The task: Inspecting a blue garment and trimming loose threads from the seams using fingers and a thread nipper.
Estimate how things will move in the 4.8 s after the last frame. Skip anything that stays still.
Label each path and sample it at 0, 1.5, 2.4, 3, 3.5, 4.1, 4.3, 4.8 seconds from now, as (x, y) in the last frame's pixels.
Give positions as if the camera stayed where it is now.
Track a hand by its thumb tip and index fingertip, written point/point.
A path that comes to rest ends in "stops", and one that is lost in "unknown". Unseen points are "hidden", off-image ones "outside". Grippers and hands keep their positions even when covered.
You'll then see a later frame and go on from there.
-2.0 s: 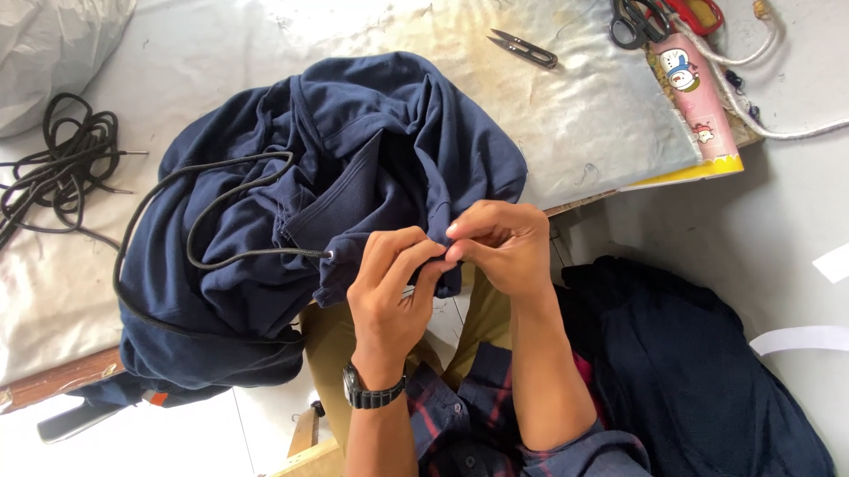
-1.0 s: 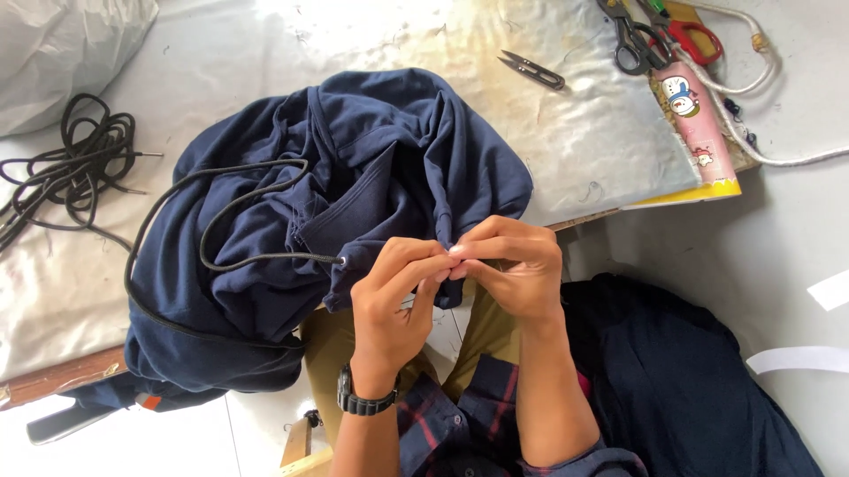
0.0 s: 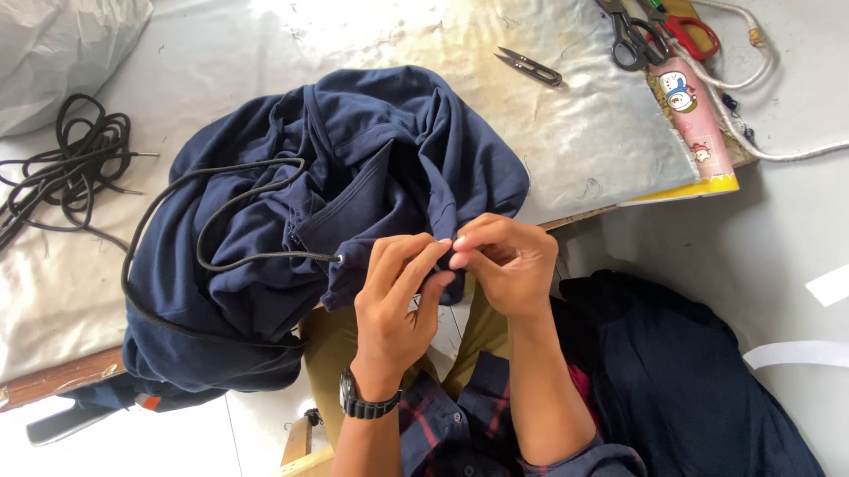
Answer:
left hand: (442, 260)/(448, 247) (425, 254)/(435, 244) (413, 257)/(426, 257) (438, 253)/(431, 250) (413, 251)/(422, 256) (415, 252)/(422, 255) (414, 251)/(421, 255) (417, 257)/(408, 243)
right hand: (448, 254)/(455, 244) (429, 268)/(431, 263) (430, 262)/(438, 227) (437, 246)/(444, 231) (425, 268)/(431, 249) (426, 262)/(429, 244) (426, 265)/(427, 240) (428, 265)/(430, 258)

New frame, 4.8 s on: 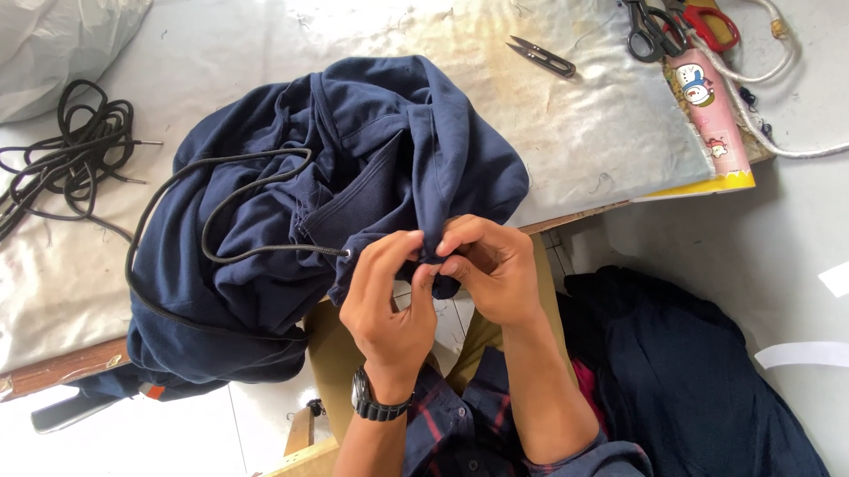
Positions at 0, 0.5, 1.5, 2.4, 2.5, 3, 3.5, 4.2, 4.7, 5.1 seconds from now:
left hand: (428, 253)/(419, 237) (436, 255)/(436, 245) (422, 248)/(438, 244) (397, 217)/(409, 238) (369, 197)/(377, 212) (420, 217)/(427, 230) (441, 245)/(441, 228) (436, 248)/(445, 243) (432, 251)/(431, 235) (417, 248)/(412, 242)
right hand: (437, 260)/(440, 253) (438, 261)/(443, 246) (439, 247)/(440, 233) (434, 259)/(434, 233) (441, 251)/(438, 234) (438, 265)/(443, 222) (440, 247)/(441, 231) (442, 239)/(438, 231) (445, 242)/(438, 247) (423, 254)/(422, 234)

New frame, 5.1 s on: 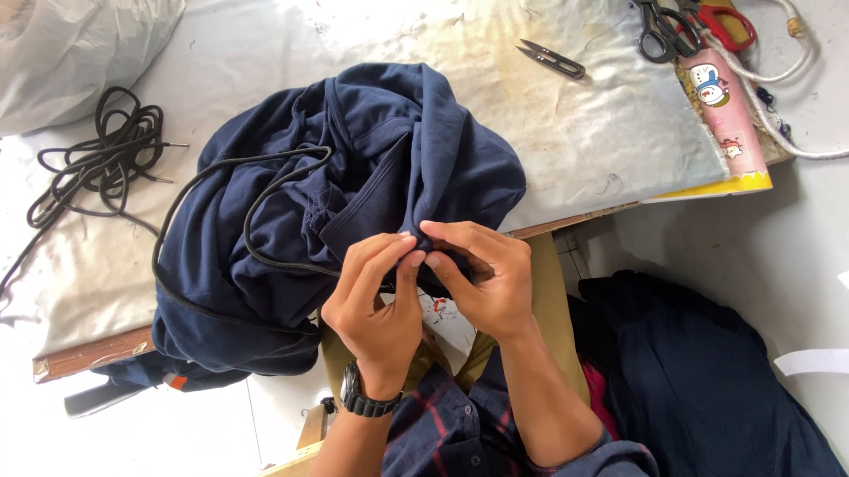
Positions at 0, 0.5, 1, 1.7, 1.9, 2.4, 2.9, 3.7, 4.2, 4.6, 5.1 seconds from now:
left hand: (418, 244)/(413, 237) (435, 252)/(435, 243) (426, 250)/(422, 235) (434, 260)/(436, 238) (430, 258)/(426, 238) (439, 260)/(440, 252) (423, 223)/(435, 229) (452, 187)/(435, 218) (532, 185)/(534, 153) (524, 220)/(518, 203) (513, 244)/(500, 226)
right hand: (426, 250)/(425, 231) (441, 232)/(441, 231) (440, 243)/(445, 243) (441, 246)/(448, 247) (427, 247)/(436, 238) (453, 244)/(436, 246) (487, 253)/(471, 260) (479, 255)/(473, 261) (556, 219)/(542, 216) (518, 216)/(524, 210) (509, 229)/(510, 229)

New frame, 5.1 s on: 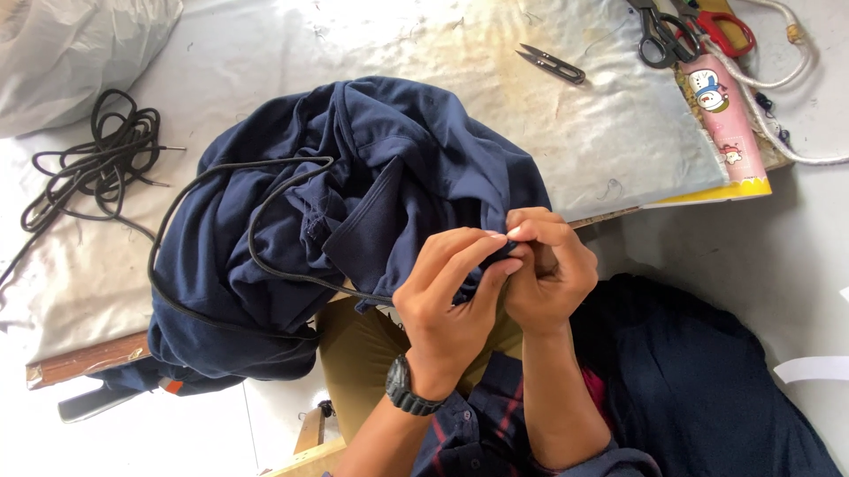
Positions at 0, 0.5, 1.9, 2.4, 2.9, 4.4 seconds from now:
left hand: (515, 252)/(502, 235) (493, 256)/(482, 245) (465, 283)/(488, 268) (475, 266)/(451, 286) (447, 249)/(457, 247) (359, 215)/(365, 237)
right hand: (509, 237)/(511, 236) (494, 248)/(490, 234) (493, 256)/(472, 262) (486, 246)/(474, 248) (486, 252)/(473, 245) (493, 276)/(489, 271)

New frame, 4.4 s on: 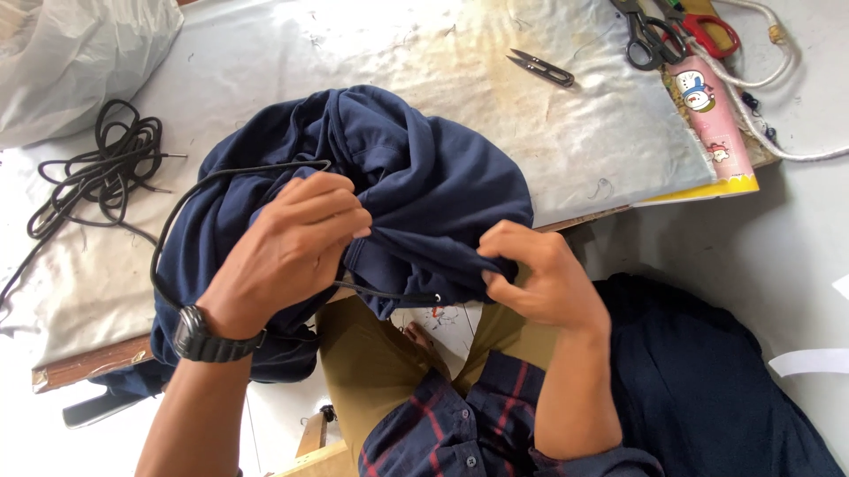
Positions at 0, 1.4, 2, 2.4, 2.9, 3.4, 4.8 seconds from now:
navy blue hoodie with black drawstring: (345, 221) (336, 221) (335, 219) (334, 219) (332, 229) (357, 206) (343, 217)
left hand: (355, 214)/(361, 235) (426, 262)/(423, 269) (424, 275)/(413, 260) (435, 285)/(439, 265) (437, 242)/(403, 188) (313, 53)/(324, 67) (480, 259)/(487, 245)
right hand: (487, 273)/(483, 268) (439, 263)/(435, 255) (439, 271)/(444, 271) (449, 285)/(450, 261) (524, 305)/(520, 287) (581, 277)/(566, 268) (485, 256)/(491, 230)

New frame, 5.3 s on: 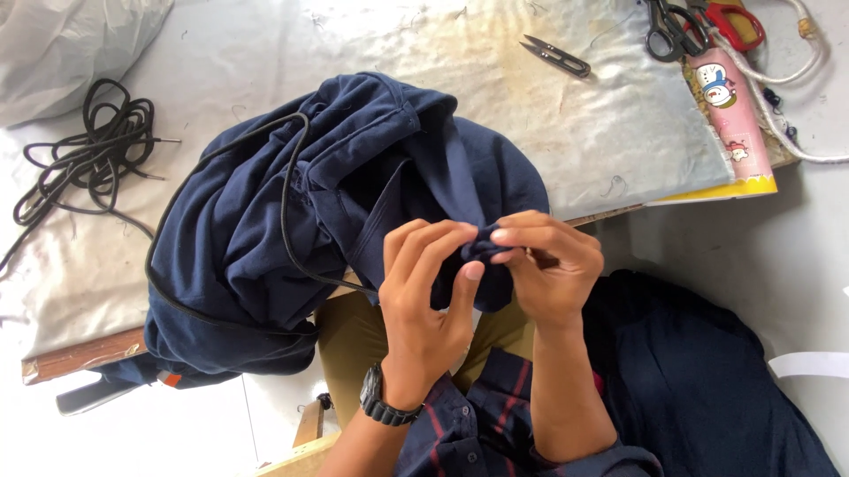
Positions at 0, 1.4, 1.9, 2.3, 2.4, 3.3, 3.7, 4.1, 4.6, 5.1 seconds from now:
left hand: (472, 258)/(474, 231) (471, 251)/(472, 237) (475, 252)/(469, 257) (471, 255)/(465, 259) (458, 249)/(451, 256) (462, 252)/(449, 257) (467, 246)/(450, 240) (474, 266)/(463, 236) (464, 278)/(462, 261) (453, 265)/(459, 251)
right hand: (488, 249)/(495, 240) (476, 257)/(476, 245) (478, 255)/(485, 253) (476, 260)/(486, 256) (472, 253)/(477, 257) (460, 265)/(453, 260) (470, 262)/(465, 275) (470, 255)/(480, 256) (472, 250)/(465, 250) (471, 259)/(473, 250)

